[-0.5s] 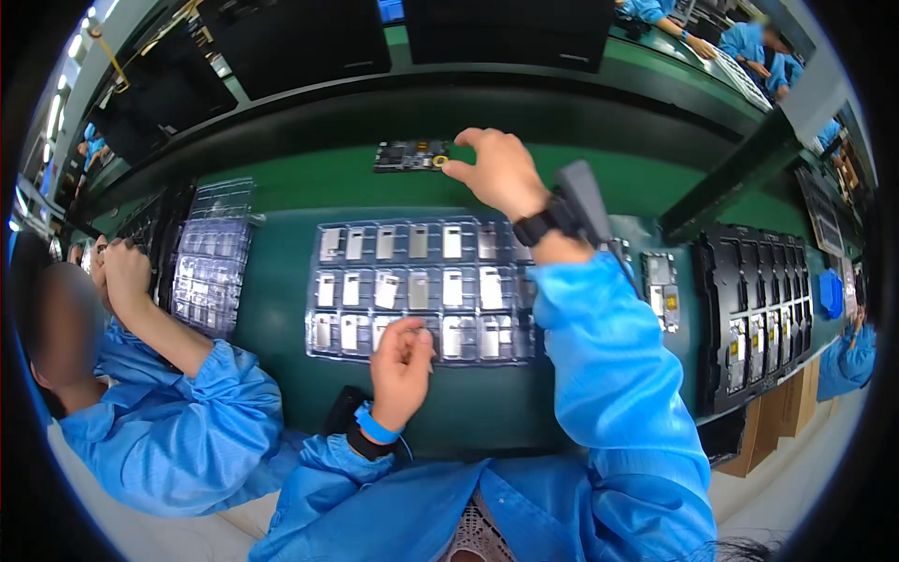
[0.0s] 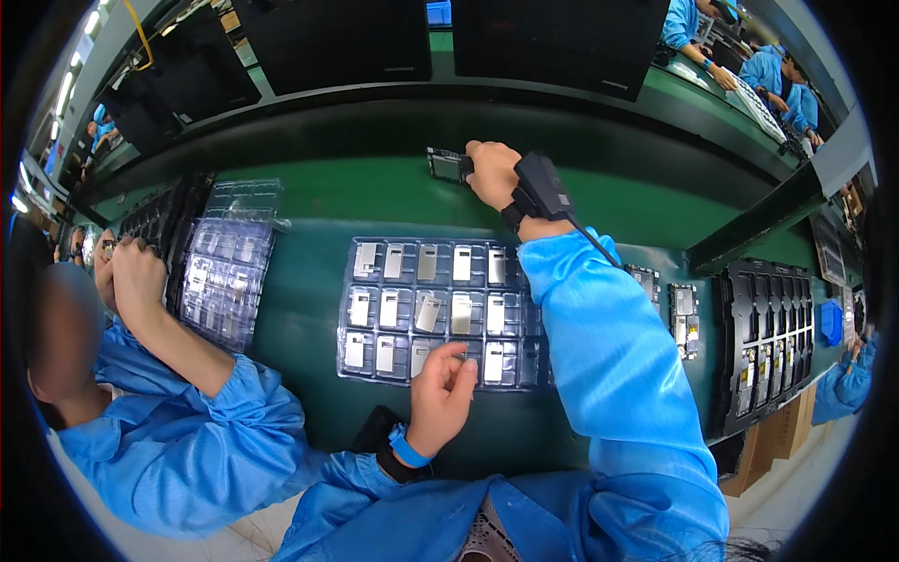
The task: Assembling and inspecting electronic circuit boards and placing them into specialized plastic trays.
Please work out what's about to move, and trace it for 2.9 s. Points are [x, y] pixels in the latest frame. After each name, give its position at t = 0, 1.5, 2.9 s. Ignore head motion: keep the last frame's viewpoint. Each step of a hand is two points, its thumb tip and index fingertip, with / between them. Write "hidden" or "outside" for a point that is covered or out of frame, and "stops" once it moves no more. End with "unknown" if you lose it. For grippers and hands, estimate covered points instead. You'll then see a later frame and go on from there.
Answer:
circuit board with yellow-ringed coin cell: [459, 167] [349, 312] [557, 403]
small silver metal shield cover: hidden [452, 307] [559, 386]
left hand: [470, 365]/[464, 347] [308, 380]/[316, 347] [528, 400]/[533, 369]
right hand: [468, 178]/[472, 157] [459, 310]/[475, 303] [578, 384]/[582, 372]

